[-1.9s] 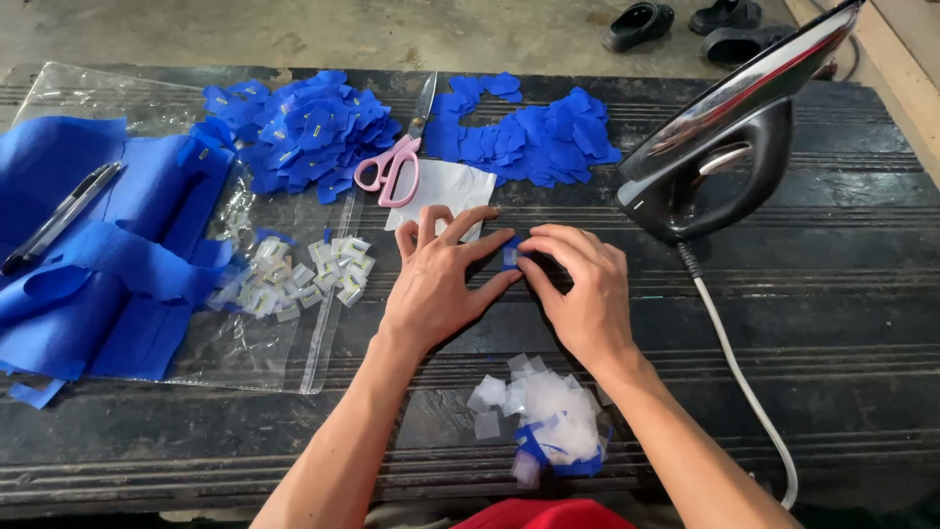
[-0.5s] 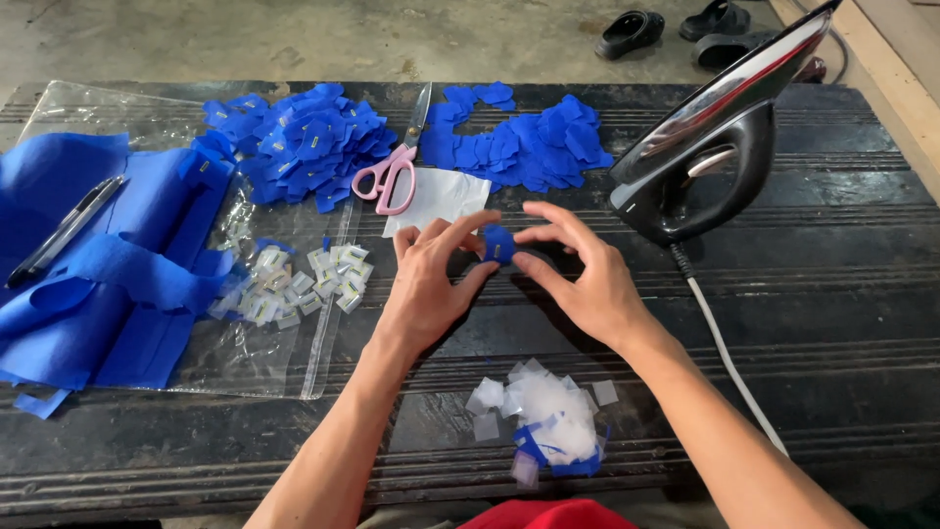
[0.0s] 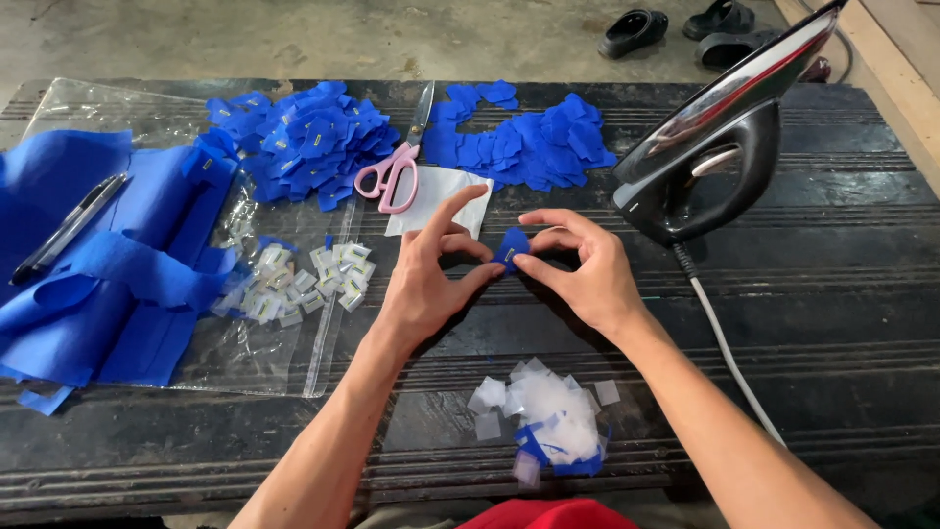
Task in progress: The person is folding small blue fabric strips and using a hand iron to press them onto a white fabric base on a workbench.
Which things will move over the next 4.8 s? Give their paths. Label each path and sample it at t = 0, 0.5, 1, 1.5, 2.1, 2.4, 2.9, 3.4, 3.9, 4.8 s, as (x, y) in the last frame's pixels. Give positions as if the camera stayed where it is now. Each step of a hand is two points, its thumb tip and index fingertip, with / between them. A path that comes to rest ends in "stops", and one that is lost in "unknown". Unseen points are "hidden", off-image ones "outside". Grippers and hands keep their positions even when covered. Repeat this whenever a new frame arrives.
left hand: (501, 271)/(480, 186) (505, 268)/(478, 179) (503, 271)/(489, 195) (497, 269)/(488, 203) (501, 268)/(494, 212) (484, 250)/(484, 239) (319, 112)/(319, 107) (374, 148)/(377, 165) (494, 243)/(489, 223) (485, 244)/(486, 230)
right hand: (514, 263)/(517, 218) (514, 263)/(517, 230) (512, 265)/(516, 239) (515, 266)/(516, 233) (509, 266)/(513, 241) (526, 249)/(516, 233) (531, 250)/(518, 240) (532, 251)/(516, 241) (530, 244)/(511, 239) (517, 193)/(537, 164)

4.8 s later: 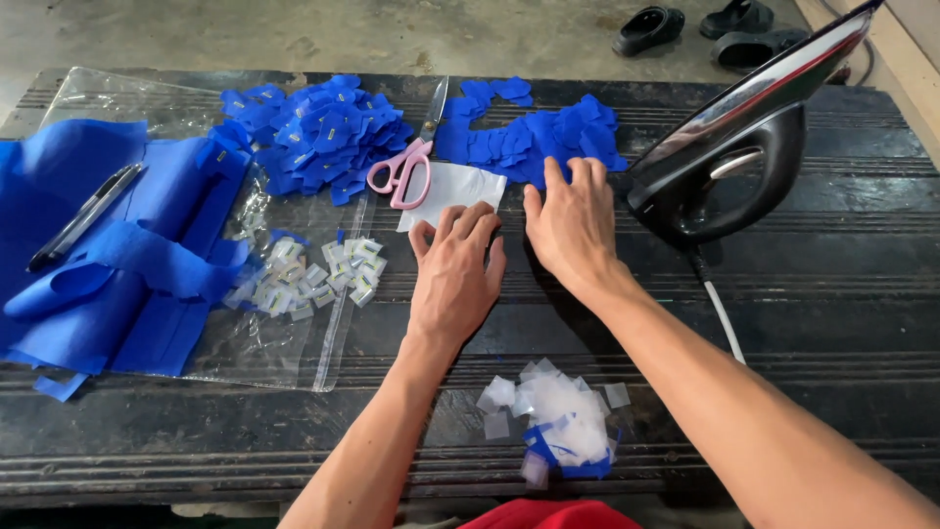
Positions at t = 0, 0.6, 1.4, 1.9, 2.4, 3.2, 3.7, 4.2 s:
small blue fabric piece: hidden (550, 176) (540, 227) (526, 234) (526, 237) (522, 246) stops
left hand: (498, 242)/(499, 228) (498, 241)/(497, 229) (504, 267)/(530, 238) (508, 268)/(527, 261) (508, 268)/(529, 258) (480, 261)/(516, 263) (477, 255)/(511, 257) (392, 249)/(364, 237)
right hand: (530, 190)/(551, 162) (531, 199)/(541, 172) (553, 261)/(549, 240) (553, 228)/(543, 200) (544, 234)/(530, 210) (536, 272)/(520, 249) (542, 271)/(529, 256) (544, 269)/(529, 246)

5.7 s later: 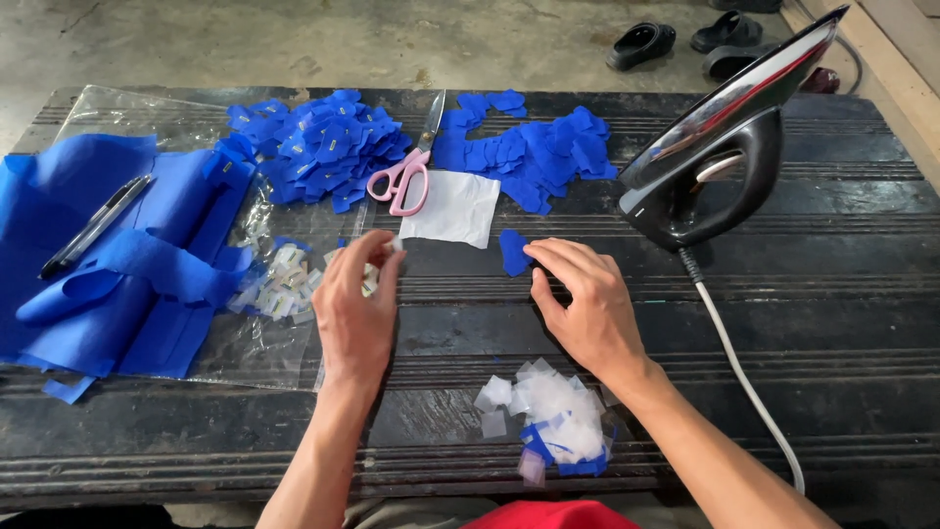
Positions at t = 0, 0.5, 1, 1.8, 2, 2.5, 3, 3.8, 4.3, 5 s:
small translucent transfer label: (397, 244) (512, 240) (528, 254) (538, 252) (523, 247) (512, 252) stops
left hand: (402, 251)/(394, 237) (506, 248)/(509, 225) (524, 263)/(529, 231) (508, 269)/(506, 240) stops
right hand: (536, 273)/(521, 250) (532, 266)/(536, 231) (526, 268)/(529, 255) (541, 265)/(542, 250) (529, 254)/(522, 242) (519, 257)/(514, 235) (516, 260)/(513, 223) stops

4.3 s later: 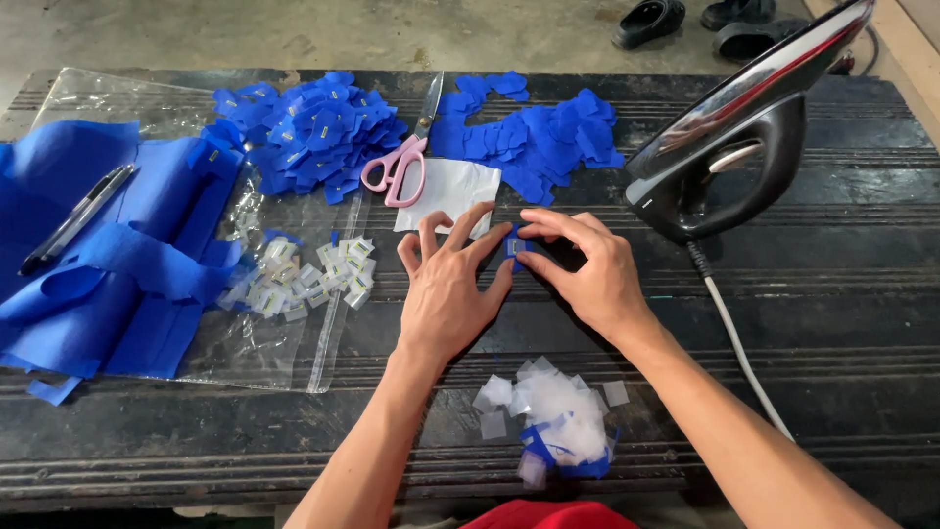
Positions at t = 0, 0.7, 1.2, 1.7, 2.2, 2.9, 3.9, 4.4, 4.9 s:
white square pressing cloth: (448, 195) (448, 195) (448, 195) (448, 195) (448, 195) (448, 195) (448, 195) (447, 201) (489, 218)
left hand: (507, 265)/(506, 230) (506, 266)/(507, 229) (506, 267)/(509, 230) (506, 266)/(509, 229) (506, 266)/(509, 230) (507, 268)/(508, 230) (470, 251)/(468, 195) (452, 245)/(461, 210) (478, 262)/(490, 229)
right hand: (518, 255)/(518, 215) (520, 257)/(521, 216) (521, 256)/(522, 214) (521, 255)/(520, 214) (519, 255)/(520, 215) (521, 257)/(522, 214) (525, 257)/(532, 211) (525, 257)/(533, 210) (552, 233)/(528, 201)

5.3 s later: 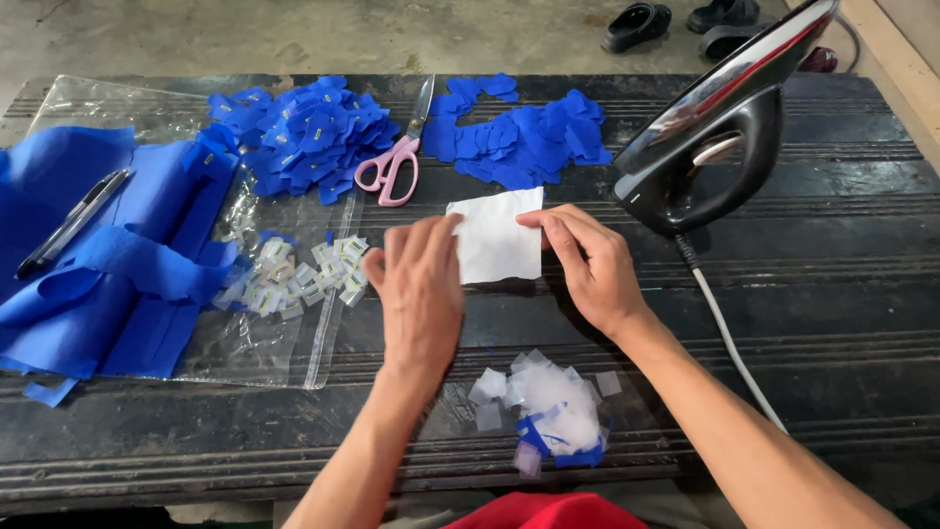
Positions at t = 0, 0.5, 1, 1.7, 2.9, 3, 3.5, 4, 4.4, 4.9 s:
black and chrome clothes iron: (715, 128) (715, 128) (715, 128) (715, 128) (655, 152) (642, 191) (627, 259) (621, 262) (621, 261) (624, 269)
left hand: (449, 245)/(459, 218) (453, 253)/(456, 239) (450, 250)/(454, 235) (490, 259)/(479, 230) stops
right hand: (552, 215)/(519, 216) (566, 210)/(546, 209) (532, 261)/(536, 236) (542, 249)/(542, 229) (674, 131)/(697, 139) (642, 151)/(669, 169) (595, 229)/(639, 225) (588, 244)/(629, 218) (587, 240)/(625, 226) (593, 251)/(630, 219)

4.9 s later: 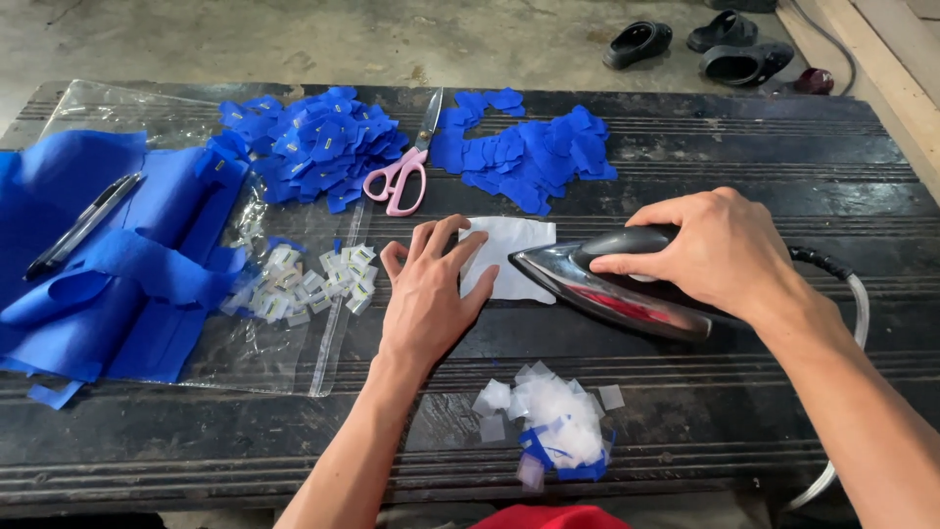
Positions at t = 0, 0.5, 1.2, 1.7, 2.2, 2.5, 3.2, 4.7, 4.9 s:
black and chrome clothes iron: (629, 282) (630, 281) (625, 277) (622, 280) (669, 159) (691, 130) (702, 142) stops
left hand: (494, 271)/(485, 244) (493, 271)/(484, 242) (493, 271)/(484, 242) (493, 271)/(485, 242) (494, 272)/(484, 243) (493, 271)/(483, 242) (531, 304)/(514, 251) (501, 267)/(499, 272) (493, 260)/(492, 262)
right hand: (598, 265)/(634, 234) (599, 267)/(632, 233) (598, 266)/(626, 229) (597, 269)/(628, 228) (699, 134)/(716, 158) (729, 118)/(733, 147) (735, 153)/(742, 186) (559, 265)/(559, 264) (545, 264)/(546, 265)

